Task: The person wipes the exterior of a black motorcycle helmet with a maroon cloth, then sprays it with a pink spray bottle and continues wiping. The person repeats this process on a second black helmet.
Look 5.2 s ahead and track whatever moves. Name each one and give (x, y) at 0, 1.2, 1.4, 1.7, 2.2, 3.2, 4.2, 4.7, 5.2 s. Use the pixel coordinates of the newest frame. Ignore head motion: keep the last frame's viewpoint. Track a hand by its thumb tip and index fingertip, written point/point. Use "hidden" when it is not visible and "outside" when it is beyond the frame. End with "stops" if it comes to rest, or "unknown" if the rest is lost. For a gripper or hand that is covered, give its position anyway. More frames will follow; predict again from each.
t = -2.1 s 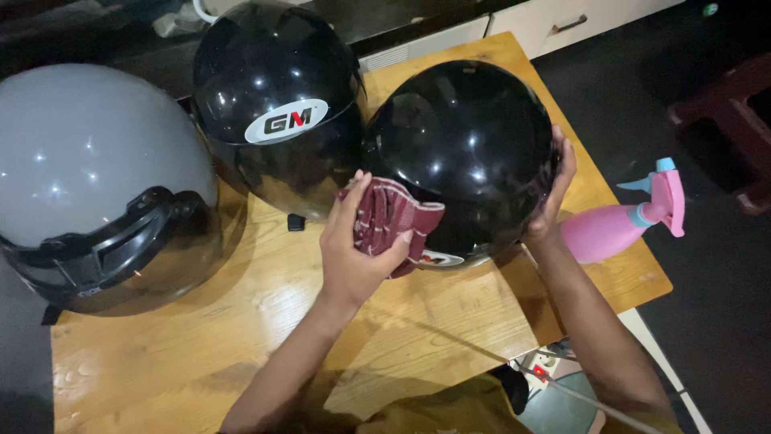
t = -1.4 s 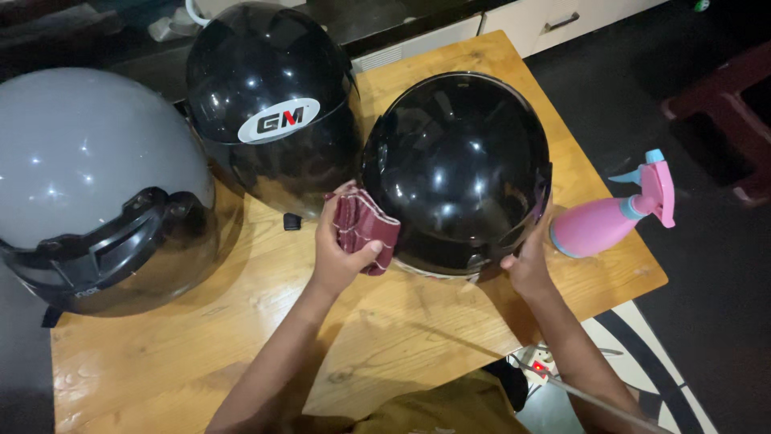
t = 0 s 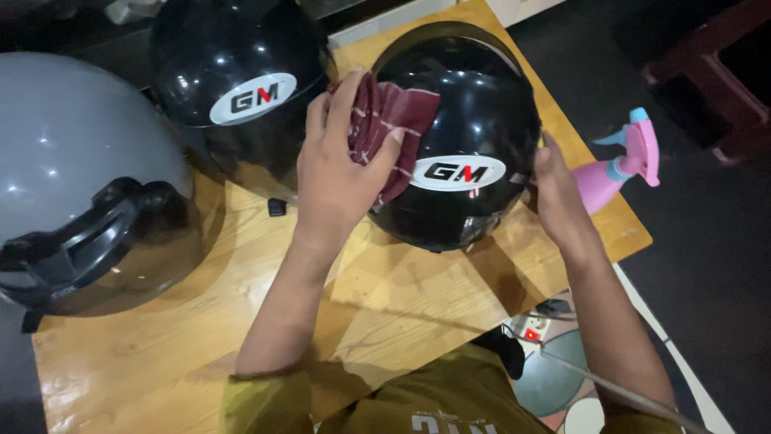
maroon striped cloth: (390, 130) (459, 90) (479, 126) (435, 95) (438, 106) (389, 77) (356, 77) (353, 77) (440, 119)
pink spray bottle: (608, 175) (608, 175) (608, 175) (608, 175) (608, 175) (589, 178) (585, 229) (548, 264) (558, 178)
left hand: (400, 134)/(358, 67) (477, 116)/(485, 76) (477, 205)/(486, 114) (469, 165)/(439, 57) (459, 160)/(426, 61) (420, 134)/(368, 43) (396, 128)/(326, 39) (391, 128)/(322, 40) (435, 179)/(411, 86)
right hand: (546, 147)/(545, 128) (471, 210)/(512, 93) (468, 216)/(492, 90) (462, 209)/(494, 86) (490, 187)/(505, 87) (604, 158)/(601, 134) (564, 147)/(557, 167) (514, 241)/(505, 231) (568, 143)/(570, 129)

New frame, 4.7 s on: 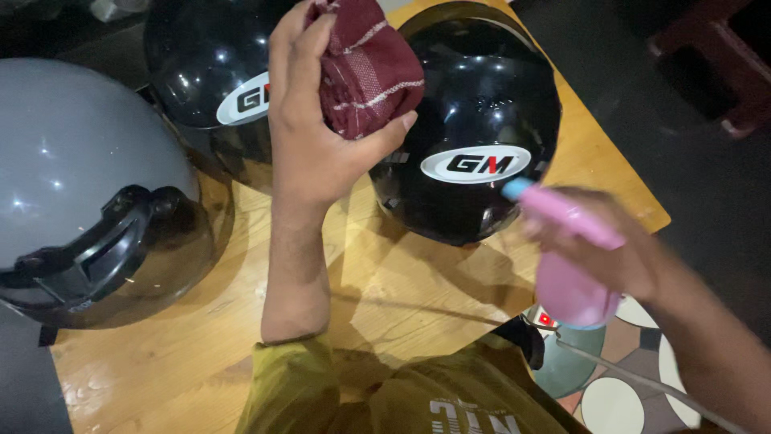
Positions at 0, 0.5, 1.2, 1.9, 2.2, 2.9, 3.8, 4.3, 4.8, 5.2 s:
black GM motorcycle helmet: (467, 125) (467, 125) (467, 125) (467, 125) (449, 130) (449, 136) (450, 134) (437, 137) stops
maroon striped cloth: (367, 70) (459, 111) (403, 75) (463, 134) (476, 171) (393, 103) (403, 102) (443, 146) (462, 179) (452, 150)
pink spray bottle: (576, 259) (579, 167) (581, 161) (600, 151) stops
left hand: (407, 122)/(335, 31) (454, 173)/(428, 77) (437, 137)/(390, 39) (464, 193)/(467, 113) (472, 203)/(479, 165) (421, 128)/(391, 86) (436, 155)/(391, 101) (465, 184)/(426, 135) (474, 251)/(479, 169) (466, 208)/(430, 140)
right hand: (535, 234)/(524, 224) (588, 129)/(589, 115) (584, 121)/(606, 101) (592, 97)/(517, 34) (568, 108)/(497, 48) (539, 103)/(499, 49) (536, 102)/(494, 47) stops

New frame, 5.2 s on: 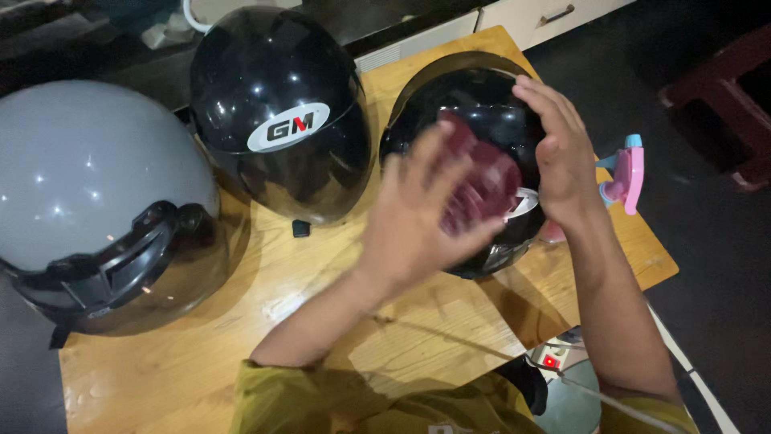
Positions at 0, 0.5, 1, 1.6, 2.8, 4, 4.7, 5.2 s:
black GM motorcycle helmet: (467, 164) (465, 156) (466, 155) (472, 155) (463, 166) (479, 163) stops
maroon striped cloth: (477, 178) (484, 190) (458, 153) (421, 131) (454, 167) (476, 171) (463, 133) (458, 156)
left hand: (487, 233)/(457, 168) (495, 210)/(460, 130) (477, 195)/(444, 130) (435, 145)/(420, 92) (452, 204)/(445, 156) (460, 211)/(467, 162) (456, 163)/(451, 111) (455, 187)/(451, 136)
right hand: (555, 143)/(515, 90) (551, 141)/(516, 93) (540, 141)/(515, 86) (530, 138)/(514, 88) (538, 132)/(512, 91) (601, 150)/(514, 96) (593, 148)/(516, 91) (583, 162)/(516, 90)

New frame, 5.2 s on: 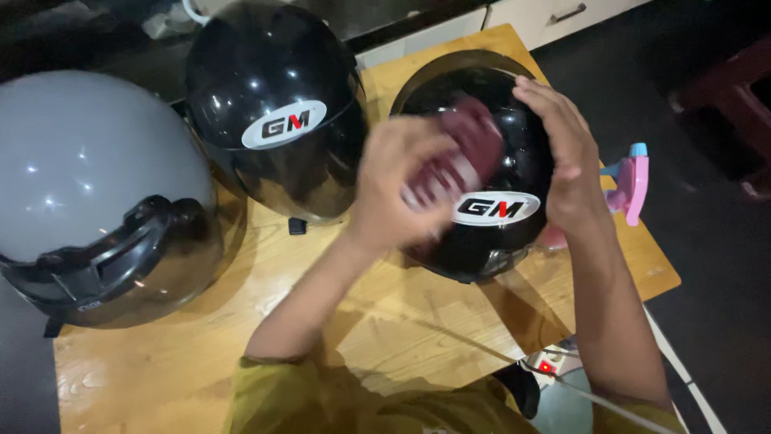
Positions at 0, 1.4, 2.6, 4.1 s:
black GM motorcycle helmet: (475, 165) (470, 163) (469, 160) (457, 162)
maroon striped cloth: (453, 159) (476, 137) (445, 151) (491, 212)
left hand: (450, 191)/(446, 139) (487, 175)/(476, 123) (461, 190)/(458, 104) (469, 248)/(499, 214)
right hand: (579, 170)/(516, 93) (525, 108)/(514, 83) (535, 104)/(512, 83) (505, 143)/(505, 90)

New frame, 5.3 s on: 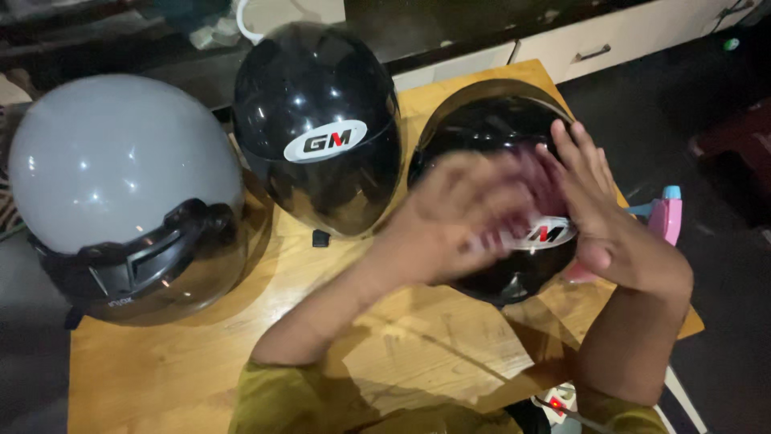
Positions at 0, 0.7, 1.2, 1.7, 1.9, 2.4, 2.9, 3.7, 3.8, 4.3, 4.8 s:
maroon striped cloth: (516, 195) (487, 180) (478, 165) (528, 226) (507, 200) (487, 174) (472, 164) (493, 209) (448, 163) (456, 163) (451, 188)
left hand: (497, 249)/(513, 200) (484, 231)/(510, 155) (495, 219)/(494, 134) (506, 276)/(546, 225) (498, 248)/(529, 189) (477, 208)/(504, 136) (475, 193)/(481, 123) (490, 240)/(492, 188) (468, 171)/(452, 127) (461, 175)/(443, 125) (455, 209)/(442, 162)
right hand: (596, 254)/(542, 149) (599, 265)/(544, 150) (601, 248)/(545, 149) (615, 236)/(543, 153) (620, 240)/(546, 152) (636, 246)/(546, 151) (622, 241)/(545, 156) (635, 246)/(540, 152) (630, 245)/(541, 153) (627, 239)/(544, 150) (619, 241)/(542, 151)

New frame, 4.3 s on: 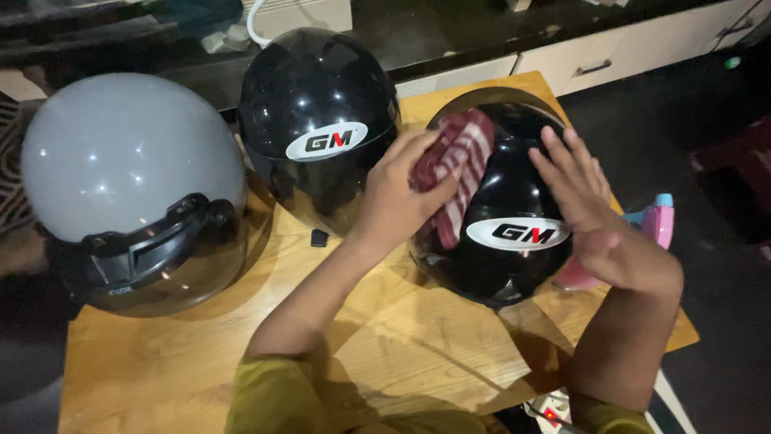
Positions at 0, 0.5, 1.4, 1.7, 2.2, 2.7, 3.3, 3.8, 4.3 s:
maroon striped cloth: (454, 166) (449, 190) (460, 210) (434, 197) (431, 186) (560, 216) (583, 179) (588, 206) (576, 212)
left hand: (458, 178)/(442, 130) (452, 211)/(440, 165) (454, 244)/(453, 198) (434, 227)/(446, 180) (441, 178)/(442, 141) (488, 255)/(494, 141) (464, 272)/(483, 147) (459, 271)/(484, 148) (449, 274)/(487, 154)
right hand: (615, 240)/(539, 156) (608, 242)/(537, 157) (609, 241)/(537, 161) (617, 245)/(538, 158) (615, 243)/(528, 156) (554, 205)/(566, 186) (572, 150)/(590, 133) (569, 192)/(597, 177) (575, 208)/(596, 188)

